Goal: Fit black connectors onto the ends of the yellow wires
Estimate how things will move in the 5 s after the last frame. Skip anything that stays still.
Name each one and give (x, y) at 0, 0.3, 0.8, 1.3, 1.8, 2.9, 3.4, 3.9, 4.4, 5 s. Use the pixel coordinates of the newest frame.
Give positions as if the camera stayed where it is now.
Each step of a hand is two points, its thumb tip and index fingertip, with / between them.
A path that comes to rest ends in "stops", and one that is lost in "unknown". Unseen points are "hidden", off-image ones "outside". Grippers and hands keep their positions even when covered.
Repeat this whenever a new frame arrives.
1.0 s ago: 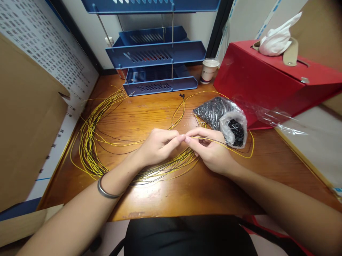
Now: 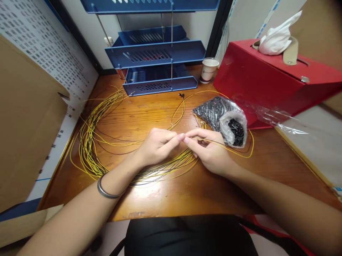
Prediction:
single yellow wire: (227, 147) (227, 148) (237, 160) (257, 178) (242, 164) (233, 143) stops
small black connector: hidden hidden hidden hidden (210, 113) (184, 123) (182, 122) (181, 122) (183, 124) (185, 124)
left hand: (184, 137)/(174, 153) (183, 136)/(171, 156) (190, 110)/(187, 120) (234, 128)/(233, 131) (215, 111)/(214, 113) (189, 127)/(185, 122) (189, 126)/(182, 121) (185, 126)/(183, 121) (186, 125)/(182, 124) (185, 126)/(186, 123)
right hand: (182, 140)/(182, 144) (182, 140)/(182, 145) (193, 141)/(191, 144) (204, 153)/(206, 155) (199, 142)/(197, 143) (195, 127)/(198, 133) stops

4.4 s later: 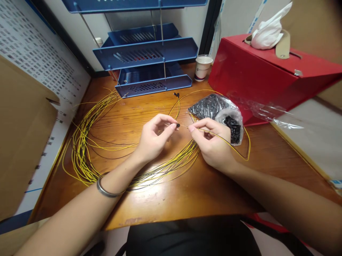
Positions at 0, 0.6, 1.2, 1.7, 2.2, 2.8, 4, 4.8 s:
left hand: (179, 125)/(176, 124) (180, 127)/(180, 124) (181, 128)/(182, 124) (183, 129)/(182, 125) (183, 129)/(180, 126) (185, 131)/(182, 127) (184, 132)/(183, 128) (182, 129)/(179, 126)

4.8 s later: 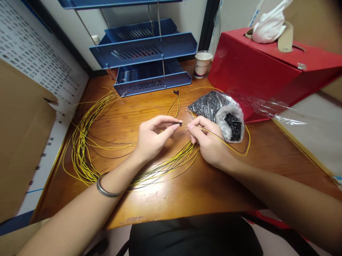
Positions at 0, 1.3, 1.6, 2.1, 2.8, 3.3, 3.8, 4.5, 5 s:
single yellow wire: (228, 144) (229, 142) (228, 140) (229, 141) (228, 138) (228, 136) (227, 131) (226, 126) (223, 124)

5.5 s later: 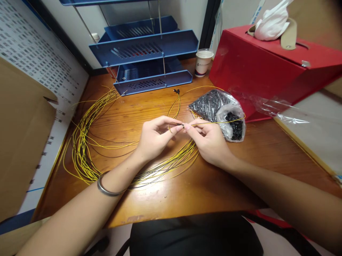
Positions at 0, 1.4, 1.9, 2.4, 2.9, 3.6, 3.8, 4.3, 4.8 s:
right hand: (185, 125)/(186, 136) (186, 126)/(189, 136) (189, 124)/(190, 136) (187, 125)/(188, 136) (191, 122)/(192, 134) (187, 123)/(188, 133) (186, 123)/(189, 133) (190, 118)/(193, 134) (190, 120)/(194, 135)

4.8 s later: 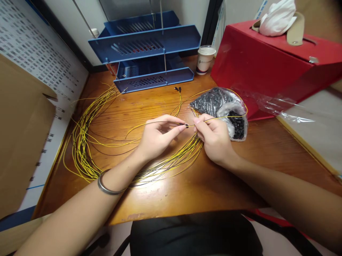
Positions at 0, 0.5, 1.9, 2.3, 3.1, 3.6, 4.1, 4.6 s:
single yellow wire: (222, 117) (221, 118) (218, 116) (216, 117) (215, 117) stops
right hand: (192, 117)/(196, 133) (185, 122)/(189, 134) (190, 120)/(192, 131) (186, 123)/(188, 132) (185, 123)/(191, 131) (185, 124)/(187, 134) (188, 121)/(191, 130) (185, 122)/(189, 132)

